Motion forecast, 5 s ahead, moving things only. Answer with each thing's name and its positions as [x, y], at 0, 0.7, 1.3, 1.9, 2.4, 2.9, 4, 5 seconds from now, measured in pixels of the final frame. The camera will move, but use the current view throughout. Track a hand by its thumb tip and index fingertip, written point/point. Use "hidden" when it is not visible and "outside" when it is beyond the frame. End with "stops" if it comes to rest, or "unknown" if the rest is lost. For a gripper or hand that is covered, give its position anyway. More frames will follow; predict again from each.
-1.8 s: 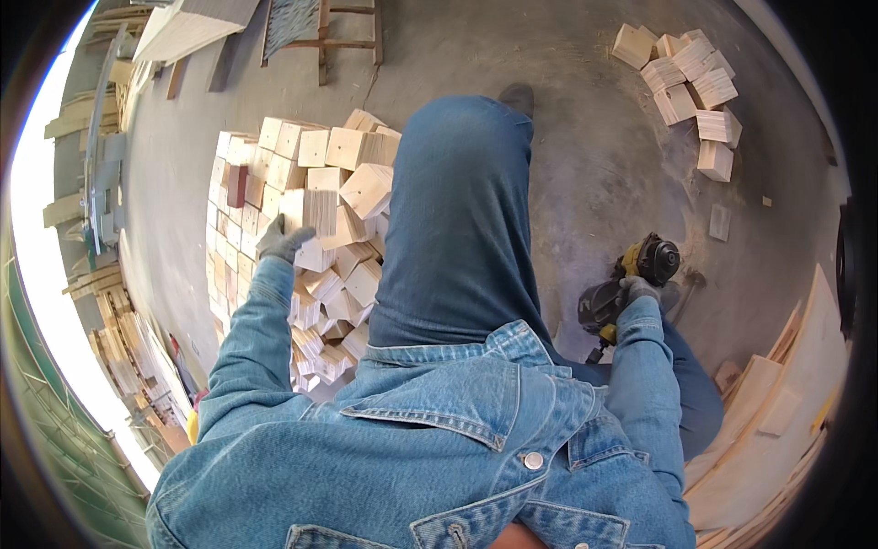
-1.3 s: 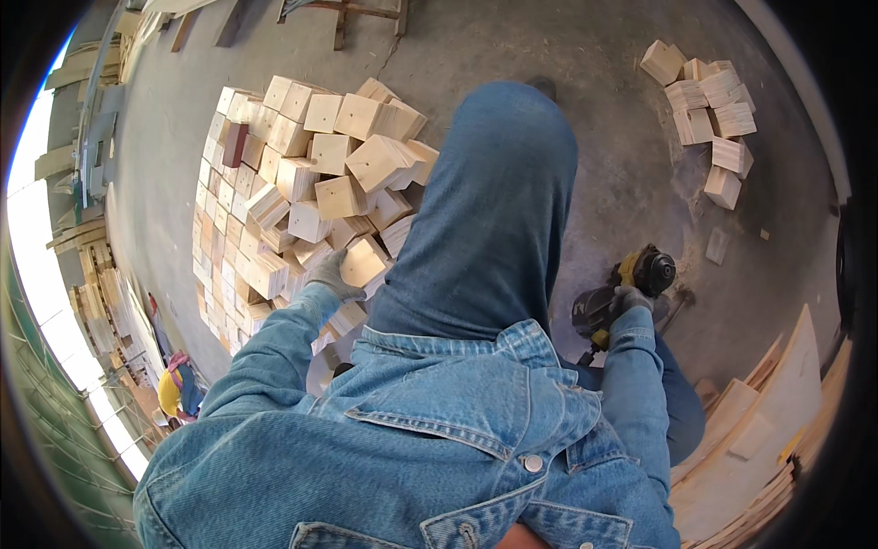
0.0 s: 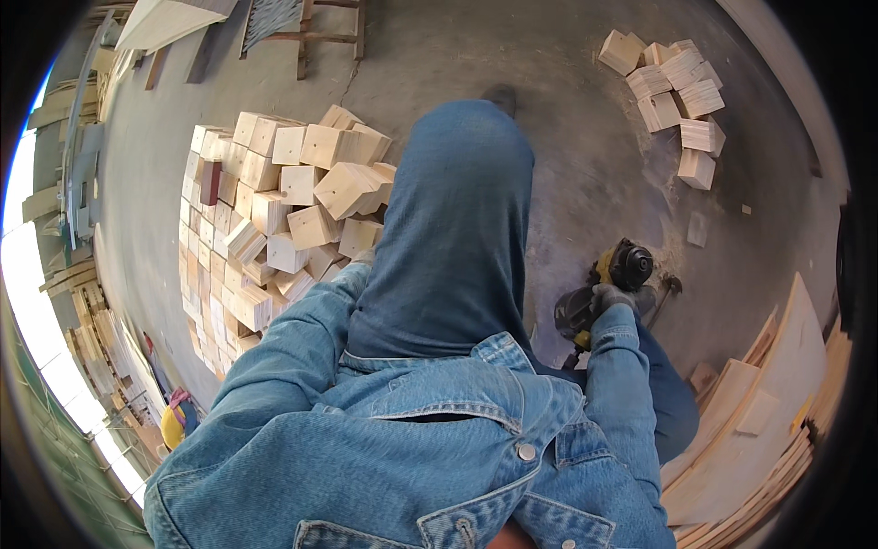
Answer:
yellow and black coil nail gun: [613, 281] [602, 276] [597, 270] [600, 273] [593, 267] [596, 271] [616, 218] [575, 215]
left hand: [390, 265]/[387, 250] [420, 230]/[421, 215] [403, 75]/[404, 59] [586, 191]/[609, 154] [548, 165]/[561, 129] [544, 160]/[561, 124] [562, 170]/[575, 128] [553, 174]/[580, 131]
right hand: [595, 287]/[598, 288] [582, 286]/[586, 283] [580, 280]/[581, 279] [585, 282]/[583, 280] [581, 280]/[575, 278] [579, 279]/[574, 278] [599, 237]/[610, 240] [545, 235]/[578, 226]

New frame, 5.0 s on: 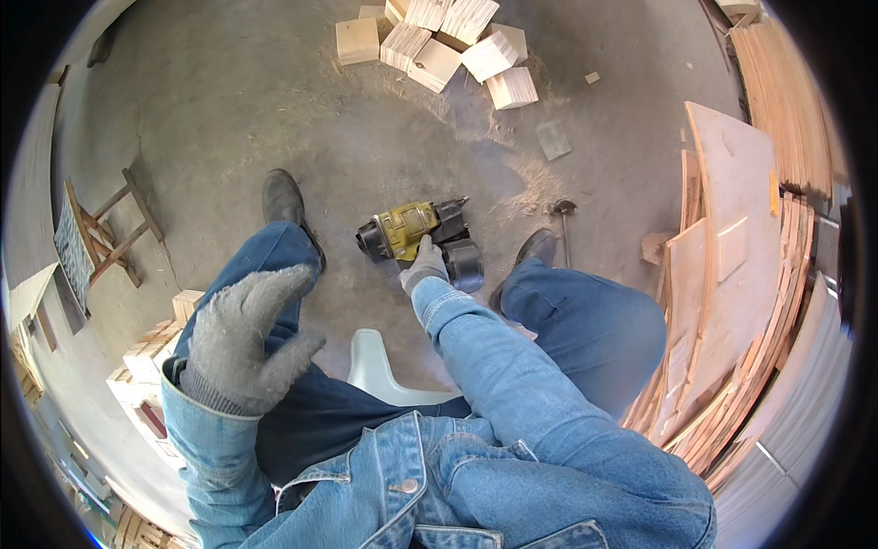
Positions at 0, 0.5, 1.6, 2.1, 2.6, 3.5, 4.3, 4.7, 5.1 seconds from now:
left hand: [312, 347]/[302, 277] [306, 332]/[288, 271] [279, 328]/[256, 271] [302, 335]/[278, 271] [290, 341]/[265, 282] [300, 325]/[277, 266] [314, 324]/[289, 260] [304, 319]/[284, 261] [289, 317]/[269, 265]
right hand: [406, 274]/[430, 238] [435, 286]/[447, 264] [533, 385]/[555, 341] [524, 373]/[553, 327] [529, 372]/[558, 333] [527, 414]/[558, 374] [518, 403]/[542, 361] [483, 407]/[492, 366] [480, 361]/[490, 318]

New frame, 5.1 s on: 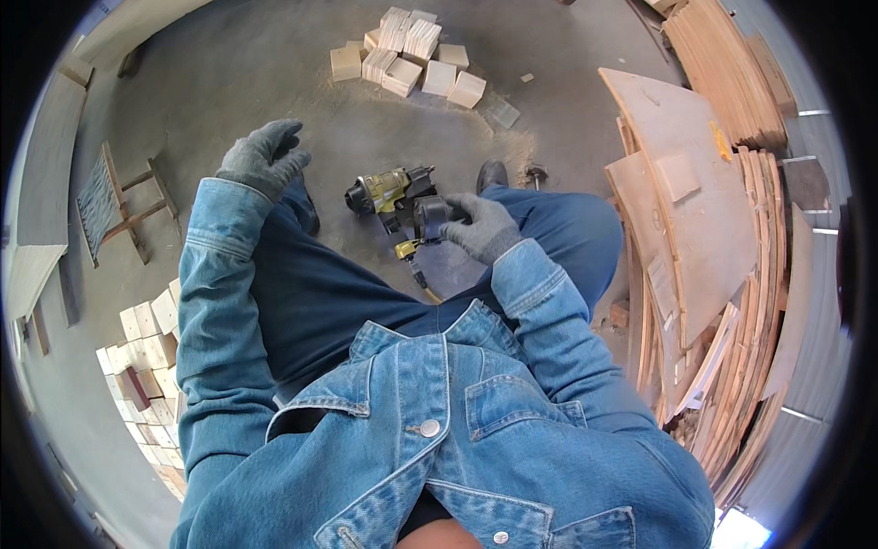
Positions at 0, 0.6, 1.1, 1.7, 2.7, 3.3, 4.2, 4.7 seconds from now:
yellow and black coil nail gun: [398, 194] [398, 194] [400, 206] [405, 164] [406, 136] stops
pale green plastic stool: hidden [383, 268] [383, 268] [383, 268] [383, 268] [372, 285] [357, 210] hidden
left hand: [300, 156]/[294, 128] [300, 170]/[295, 141] [319, 162]/[314, 124] [316, 171]/[312, 129] [322, 158]/[320, 129] [322, 167]/[319, 132] [331, 84]/[324, 71] [325, 90]/[317, 71]
right hand: [446, 230]/[450, 202] [416, 273]/[419, 262] [393, 279]/[415, 280] [404, 218]/[419, 224] [411, 236]/[424, 226] [395, 349]/[412, 350] [392, 274]/[406, 276] [399, 177]/[413, 170]

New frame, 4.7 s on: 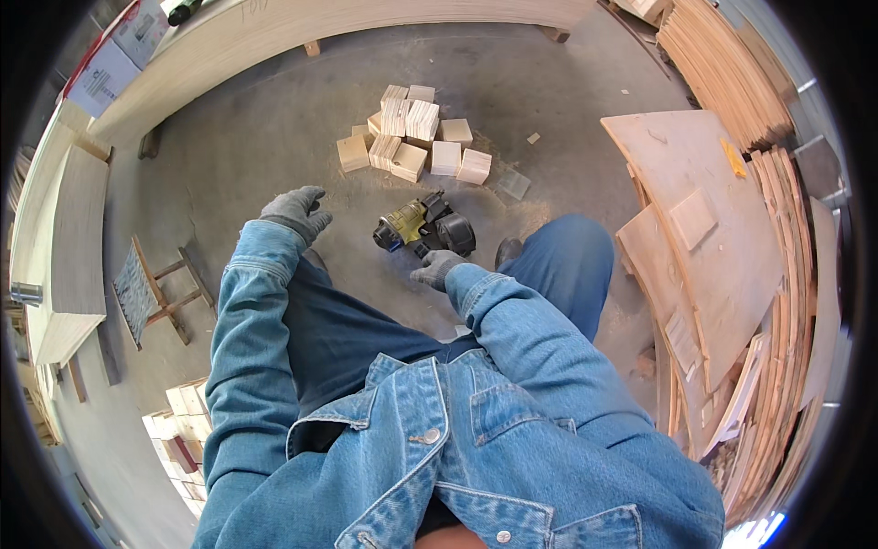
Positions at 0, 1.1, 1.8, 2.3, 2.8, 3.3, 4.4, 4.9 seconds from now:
yellow and black coil nail gun: [423, 225] [423, 225] [423, 225] [419, 223] [419, 227] [422, 233] [449, 236] [454, 239]
left hand: [327, 216]/[318, 193] [341, 234]/[337, 213] [331, 247]/[325, 225] [334, 253]/[331, 224] [335, 253]/[330, 222] [335, 255]/[332, 221] [337, 249]/[333, 224] [346, 242]/[341, 220]
right hand: [412, 279]/[426, 266] [423, 290]/[435, 272] [420, 271]/[433, 256] [419, 258]/[434, 241] [421, 254]/[437, 247] [424, 268]/[434, 256] [447, 263]/[456, 258] [446, 259]/[450, 261]

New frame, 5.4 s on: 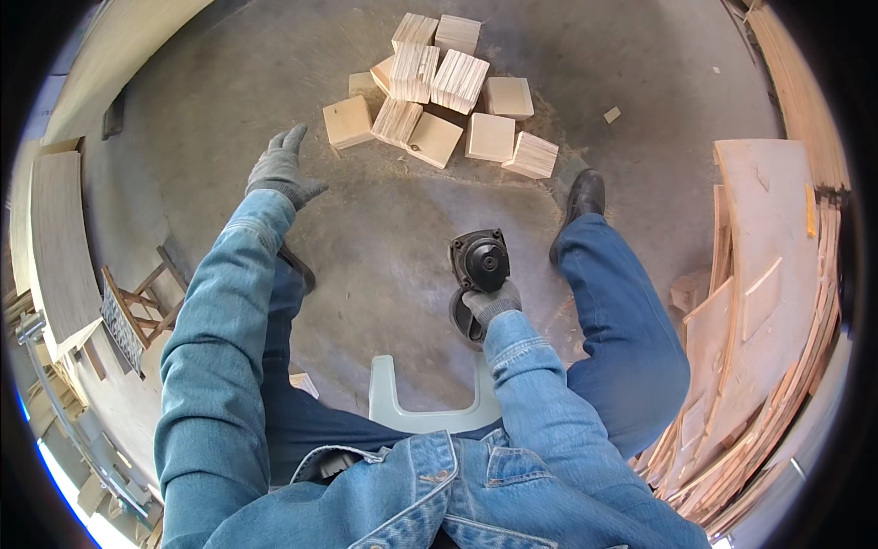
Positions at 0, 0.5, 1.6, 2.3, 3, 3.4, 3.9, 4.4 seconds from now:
yellow and black coil nail gun: [479, 272] [486, 247] [476, 251] [480, 288] [437, 280] [439, 264] [505, 276] [509, 280]
square plywood block: [348, 122] [351, 122] [404, 241] stops
left hand: [318, 183]/[299, 126] [341, 151]/[339, 95] [380, 247]/[355, 208] [240, 282]/[207, 238] [248, 261]/[220, 209] [258, 257]/[230, 201] [284, 263]/[263, 211] [350, 274]/[342, 236]
right hand: [483, 271]/[478, 259] [478, 278]/[482, 273] [466, 277]/[471, 276] [473, 305]/[480, 305] [442, 305]/[448, 299] [451, 284]/[455, 277] [496, 296]/[504, 284] [497, 300]/[501, 300]

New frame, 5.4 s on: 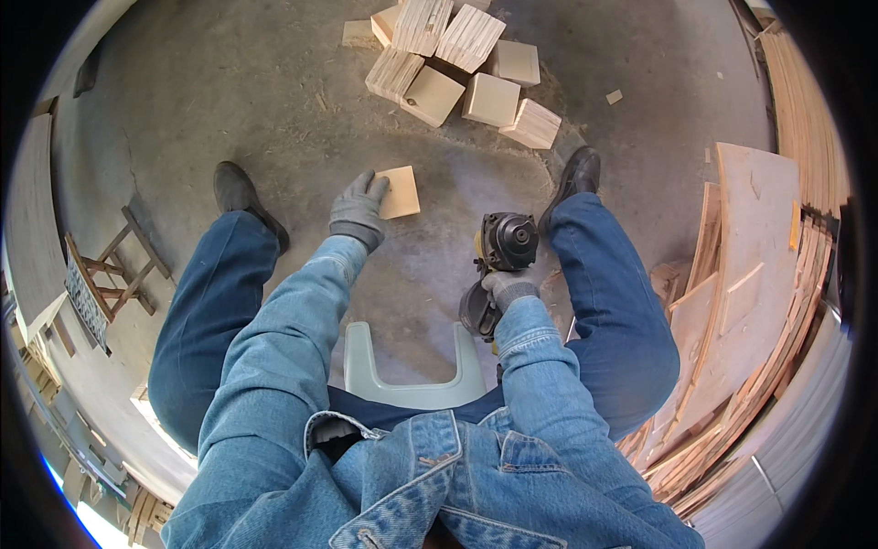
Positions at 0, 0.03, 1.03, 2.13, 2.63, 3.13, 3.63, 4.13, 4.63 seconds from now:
yellow and black coil nail gun: [502, 255] [502, 256] [499, 255] [499, 243] [485, 234] [457, 214] [512, 235] [506, 248] [512, 256]
square plywood block: [397, 192] [397, 189] [407, 189] [415, 183] stops
left hand: [374, 211]/[383, 179] [375, 209]/[382, 177] [394, 204]/[392, 207] [274, 158]/[272, 103] [227, 207]/[198, 144] [228, 233]/[201, 168] [253, 224]/[230, 160] [317, 200]/[312, 147] [398, 226]/[382, 164]
right hand: [486, 283]/[492, 276] [486, 283]/[492, 276] [484, 282]/[489, 275] [484, 268]/[487, 272] [470, 270]/[476, 264] [446, 248]/[452, 246] [490, 259]/[496, 258] [488, 273]/[489, 274] [490, 279]/[493, 280]

